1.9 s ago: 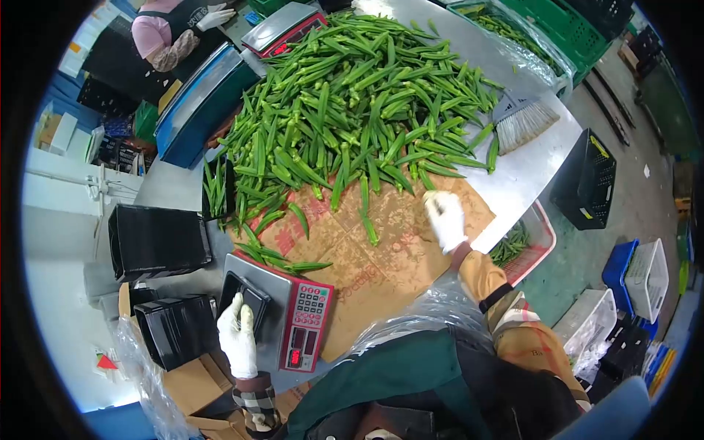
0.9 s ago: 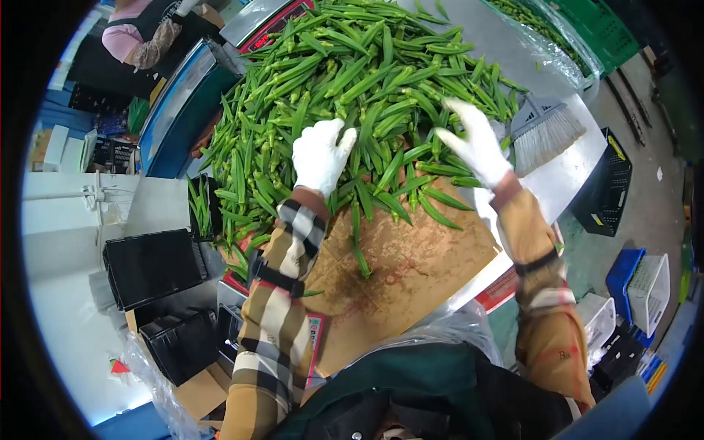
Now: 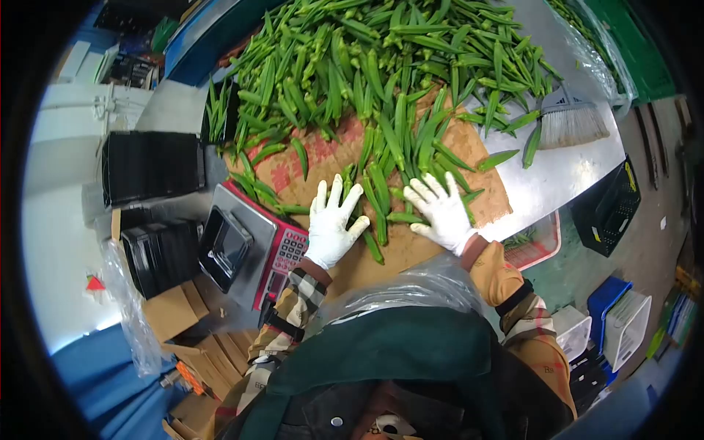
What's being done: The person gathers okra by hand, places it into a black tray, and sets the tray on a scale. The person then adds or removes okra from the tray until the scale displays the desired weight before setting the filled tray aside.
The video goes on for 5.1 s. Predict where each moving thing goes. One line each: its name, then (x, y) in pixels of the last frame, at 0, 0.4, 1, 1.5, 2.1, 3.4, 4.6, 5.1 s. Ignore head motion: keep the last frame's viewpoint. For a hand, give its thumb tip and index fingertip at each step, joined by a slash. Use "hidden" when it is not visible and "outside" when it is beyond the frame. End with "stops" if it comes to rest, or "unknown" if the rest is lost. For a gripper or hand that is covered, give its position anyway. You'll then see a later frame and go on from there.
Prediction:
bunch of green okra: (396, 192) (363, 204) (360, 205) (388, 207) (388, 208) (296, 242) (212, 259) (212, 259)
left hand: (365, 220)/(359, 188) (311, 220)/(311, 205) (327, 205)/(329, 189) (343, 224)/(345, 214) (365, 241)/(353, 235) (275, 256)/(284, 234) (192, 292)/(197, 284) (210, 281)/(202, 275)
right hand: (414, 227)/(408, 189) (407, 170)/(411, 158) (381, 194)/(392, 174) (442, 195)/(436, 182) (425, 217)/(430, 192) (305, 244)/(301, 226) (383, 233)/(380, 229) (381, 234)/(377, 232)

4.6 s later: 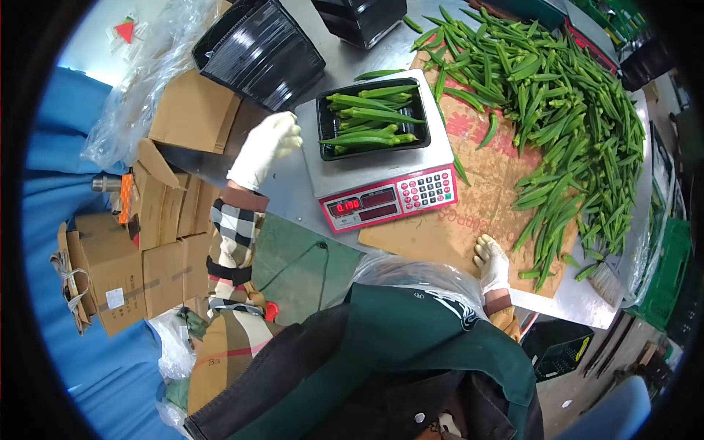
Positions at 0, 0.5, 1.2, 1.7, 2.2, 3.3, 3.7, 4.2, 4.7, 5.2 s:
black plastic tray: (372, 119) (372, 119) (372, 119) (372, 119) (415, 72) (446, 25) stops
black plastic tray: hidden hidden hidden hidden hidden hidden (373, 108) (364, 126) stops
bunch of green okra: (371, 119) (371, 119) (371, 119) (371, 119) (414, 70) (448, 24) stops
green okra pod: hidden (362, 102) (327, 54) (473, 237) (475, 254) (467, 254) hidden hidden hidden hidden
left hand: (290, 120)/(294, 118) (320, 131)/(312, 116) (323, 78)/(321, 67) (348, 115)/(349, 102) (372, 70)/(373, 73) (219, 27)/(218, 28) (360, 123)/(352, 123) (533, 189)/(534, 172) (532, 194)/(546, 165) (526, 224)/(527, 213)
right hand: (491, 241)/(484, 235) (490, 241)/(484, 236) (486, 240)/(481, 235) (480, 215)/(462, 214) (483, 231)/(470, 233) (478, 232)/(469, 233) (543, 268)/(552, 265) (553, 265)/(559, 261) (561, 234)/(564, 231) (537, 245)/(559, 236)

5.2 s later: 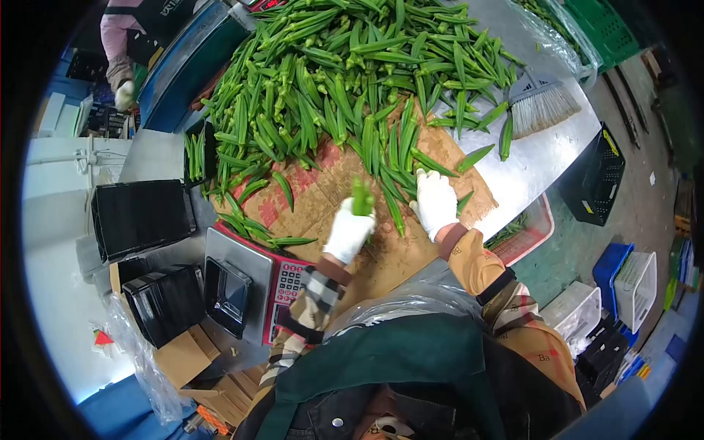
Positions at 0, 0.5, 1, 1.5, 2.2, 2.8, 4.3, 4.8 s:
black plastic tray: (227, 296) (227, 296) (227, 296) (227, 296) (227, 296) (227, 296) (193, 158) (194, 154)
bunch of green okra: (387, 196) (397, 207) (320, 245) (218, 298) (224, 298) (224, 298) (185, 163) (184, 156)
left hand: (372, 215)/(367, 203) (386, 221)/(390, 212) (302, 288)/(296, 251) (203, 321)/(193, 293) (184, 341)/(185, 326) (200, 337)/(203, 328) (184, 187)/(189, 188) (130, 314)/(122, 318)
right hand: (414, 204)/(423, 170) (403, 202)/(398, 189) (313, 266)/(306, 245) (209, 314)/(216, 311) (249, 400)/(227, 389) (357, 251)/(342, 223) (370, 260)/(355, 230) (365, 262)/(350, 231)

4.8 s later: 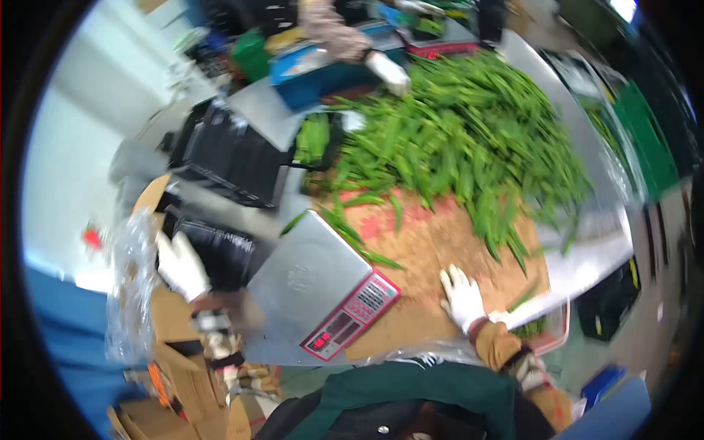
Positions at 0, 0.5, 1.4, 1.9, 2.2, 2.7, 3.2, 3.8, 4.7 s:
black plastic tray: hidden (146, 231) (298, 284) stops
bunch of green okra: hidden hidden (529, 250) (607, 253) (554, 244) (515, 248) (503, 223) (513, 259) (479, 270)
left hand: (180, 235)/(163, 232) (155, 253)/(151, 248) (482, 204)/(478, 198) (530, 237)/(524, 228) (493, 217)/(485, 204) (493, 231)/(485, 230) (486, 213)/(481, 208) (504, 222)/(496, 209) (472, 276)/(460, 250)
right hand: (443, 303)/(444, 272) (473, 294)/(483, 270) (542, 257)/(544, 241) (607, 248)/(607, 241) (565, 242)/(569, 231) (523, 247)/(526, 240) (522, 225)/(525, 214) (521, 249)/(518, 240) (498, 269)/(492, 261)

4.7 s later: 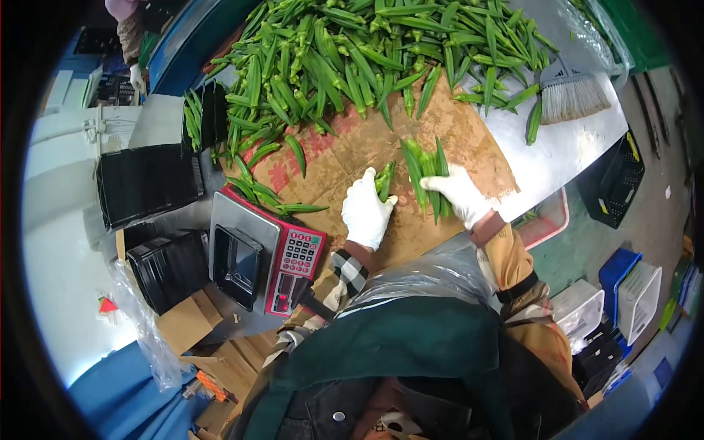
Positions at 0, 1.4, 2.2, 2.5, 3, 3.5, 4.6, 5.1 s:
black plastic tray: (235, 265) (235, 265) (235, 265) (235, 265) (230, 265) (181, 205) (186, 123) (186, 123)
bunch of green okra: (421, 178) (239, 260) (239, 260) (239, 260) (232, 261) (184, 204) (184, 123) (184, 123)
green okra pod: (305, 208) (305, 208) (303, 180) (214, 266) (235, 284) hidden hidden hidden
left hand: (395, 199)/(371, 173) (185, 277)/(200, 256) (214, 307)/(222, 299) (233, 298)/(231, 293) (234, 295)/(240, 293) (183, 239)/(195, 239) (149, 293)/(151, 292) (149, 298)/(147, 295)
right hand: (424, 186)/(418, 174) (242, 258)/(237, 236) (318, 198)/(319, 198) (238, 262)/(224, 257) (341, 224)/(339, 216) (333, 224)/(336, 218) stops

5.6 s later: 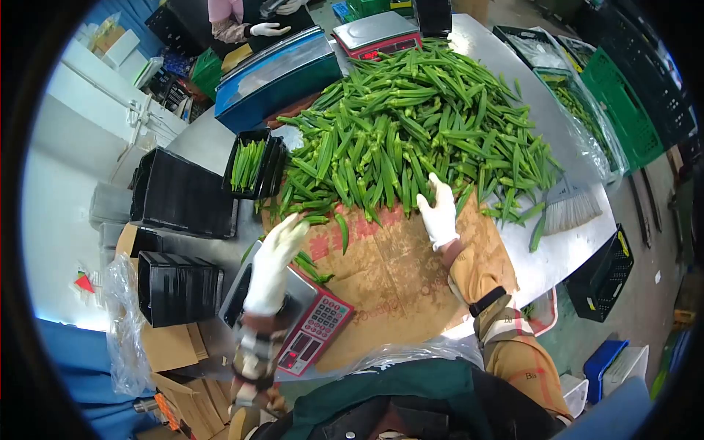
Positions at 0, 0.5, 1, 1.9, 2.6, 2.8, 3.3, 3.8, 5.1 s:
bunch of green okra: hidden hidden (434, 234) (464, 301) (460, 309) (464, 308) (442, 303) (431, 283) (434, 276)
bunch of green okra: hidden hidden hidden (395, 275) (394, 288) (394, 285) (383, 293) (367, 290) (401, 278)
left hand: (293, 235)/(297, 220) (389, 159)/(362, 136) (429, 229)/(416, 209) (405, 307)/(386, 275) (400, 296)/(391, 287) (400, 293)/(389, 287) (380, 300)/(376, 290) (373, 293)/(362, 287) (402, 285)/(391, 275)
right hand: (419, 197)/(433, 174) (388, 179)/(401, 144) (440, 235)/(450, 206) (497, 297)/(504, 279) (468, 321)/(470, 305) (469, 321)/(468, 308) (454, 314)/(451, 300) (428, 297)/(434, 282) (452, 274)/(448, 267)

